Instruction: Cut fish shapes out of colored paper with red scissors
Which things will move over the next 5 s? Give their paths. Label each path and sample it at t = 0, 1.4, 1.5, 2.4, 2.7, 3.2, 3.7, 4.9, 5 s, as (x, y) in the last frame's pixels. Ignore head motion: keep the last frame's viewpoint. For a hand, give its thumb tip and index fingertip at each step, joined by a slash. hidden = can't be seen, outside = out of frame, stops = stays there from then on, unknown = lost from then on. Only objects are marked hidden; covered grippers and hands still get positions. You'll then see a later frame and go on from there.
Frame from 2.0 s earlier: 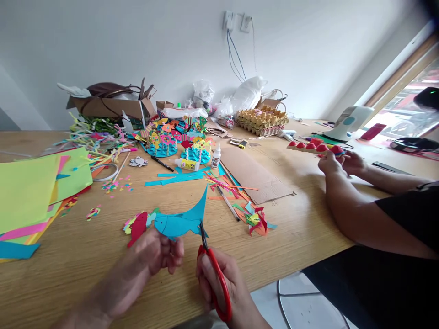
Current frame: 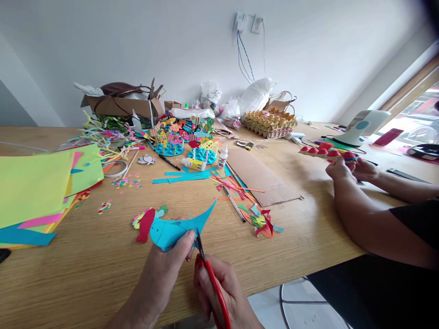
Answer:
blue paper fish cutout: (177, 231) (184, 227) (183, 226) (182, 225) (181, 224) (182, 224) (185, 224) (187, 226) (187, 226)
red-handled scissors: (211, 276) (216, 281) (215, 280) (214, 280) (215, 281) (215, 283) (215, 282) (215, 287) (215, 287)
left hand: (192, 230)/(185, 249) (196, 237)/(187, 254) (194, 236)/(186, 251) (193, 236)/(185, 249) (192, 237)/(184, 250) (190, 239)/(181, 244) (192, 237)/(183, 242) (190, 243)/(181, 249) (189, 243)/(180, 251)
right hand: (202, 265)/(203, 292) (203, 269)/(213, 298) (202, 270)/(210, 297) (201, 268)/(209, 295) (201, 271)/(209, 299) (201, 273)/(212, 298) (202, 271)/(215, 299) (201, 275)/(217, 304) (200, 274)/(218, 305)

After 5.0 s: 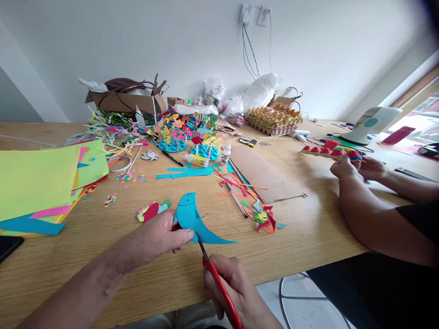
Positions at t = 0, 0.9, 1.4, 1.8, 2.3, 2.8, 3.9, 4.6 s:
left hand: (192, 235)/(183, 242) (195, 231)/(185, 238) (198, 230)/(188, 238) (204, 231)/(193, 244) (206, 232)/(193, 244) (205, 232)/(193, 246) (202, 228)/(189, 247) (202, 229)/(189, 248)
right hand: (203, 265)/(220, 294) (203, 268)/(218, 290) (203, 264)/(213, 290) (206, 262)/(205, 289) (208, 262)/(207, 289) (207, 262)/(211, 290) stops

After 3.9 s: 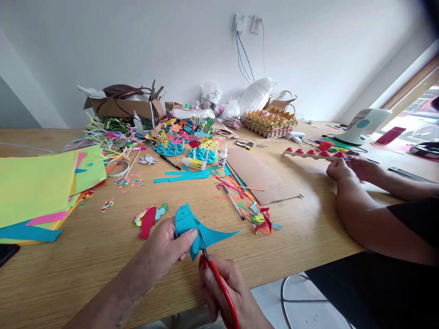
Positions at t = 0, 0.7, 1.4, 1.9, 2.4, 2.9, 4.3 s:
blue paper fish cutout: (192, 228) (190, 228) (190, 230) (191, 231) (190, 231) (190, 233) (200, 249)
right hand: (204, 265)/(208, 293) (205, 267)/(210, 294) (203, 267)/(214, 291) (202, 268)/(212, 292) (201, 267)/(214, 292) (201, 269)/(213, 292) (200, 270)/(193, 294)

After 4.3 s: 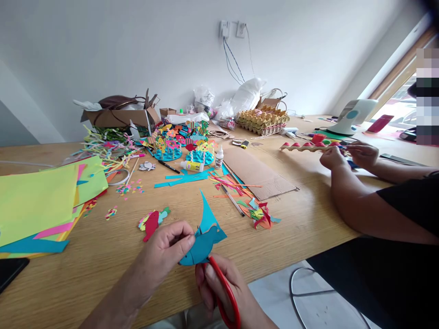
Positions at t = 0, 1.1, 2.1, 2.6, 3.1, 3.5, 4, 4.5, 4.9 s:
blue paper fish cutout: (202, 246) (203, 246) (204, 249) (200, 254) (196, 259) (196, 260) (199, 258) (195, 262) (194, 244)
left hand: (199, 236)/(192, 251) (203, 241)/(191, 251) (202, 237)/(191, 250) (200, 241)/(188, 251) (194, 250)/(184, 257) (196, 249)/(185, 252) (200, 248)/(191, 256) (194, 251)/(184, 255) (194, 229)/(186, 238)
right hand: (203, 264)/(199, 289) (203, 268)/(193, 294) (205, 269)/(201, 297) (205, 270)/(213, 301) (208, 277)/(216, 303) (210, 278)/(218, 302) (208, 275)/(220, 299) (205, 275)/(227, 300) (207, 262)/(218, 289)

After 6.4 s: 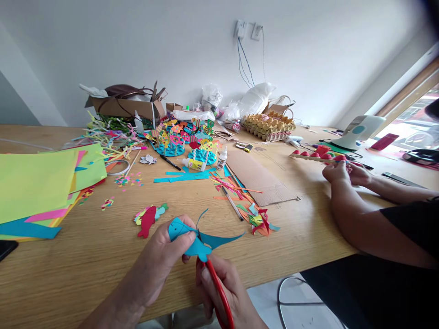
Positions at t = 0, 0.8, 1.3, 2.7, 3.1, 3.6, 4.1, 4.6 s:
red-handled scissors: (213, 276) (216, 279) stops
left hand: (197, 233)/(195, 241) (199, 236)/(197, 239) (200, 240)/(197, 247) (201, 238)/(191, 248) (199, 239)/(190, 246) (197, 238)/(187, 246) (200, 237)/(191, 245) (200, 240)/(193, 246)
right hand: (202, 262)/(198, 289) (204, 268)/(199, 294) (206, 273)/(209, 306) (207, 273)/(207, 297) (205, 272)/(214, 297) stops

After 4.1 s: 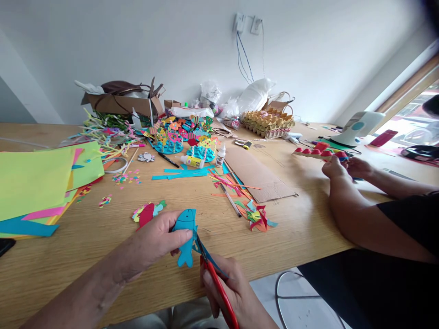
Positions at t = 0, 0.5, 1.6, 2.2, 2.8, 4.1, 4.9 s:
blue paper fish cutout: (186, 239) (186, 241) (185, 243) (193, 246) (193, 247) (196, 252) (194, 258)
right hand: (203, 266)/(212, 294) (202, 268)/(210, 293) (200, 268)/(211, 294) (199, 271)/(198, 287) (203, 269)/(192, 286) (202, 266)/(187, 280) (200, 267)/(199, 295)

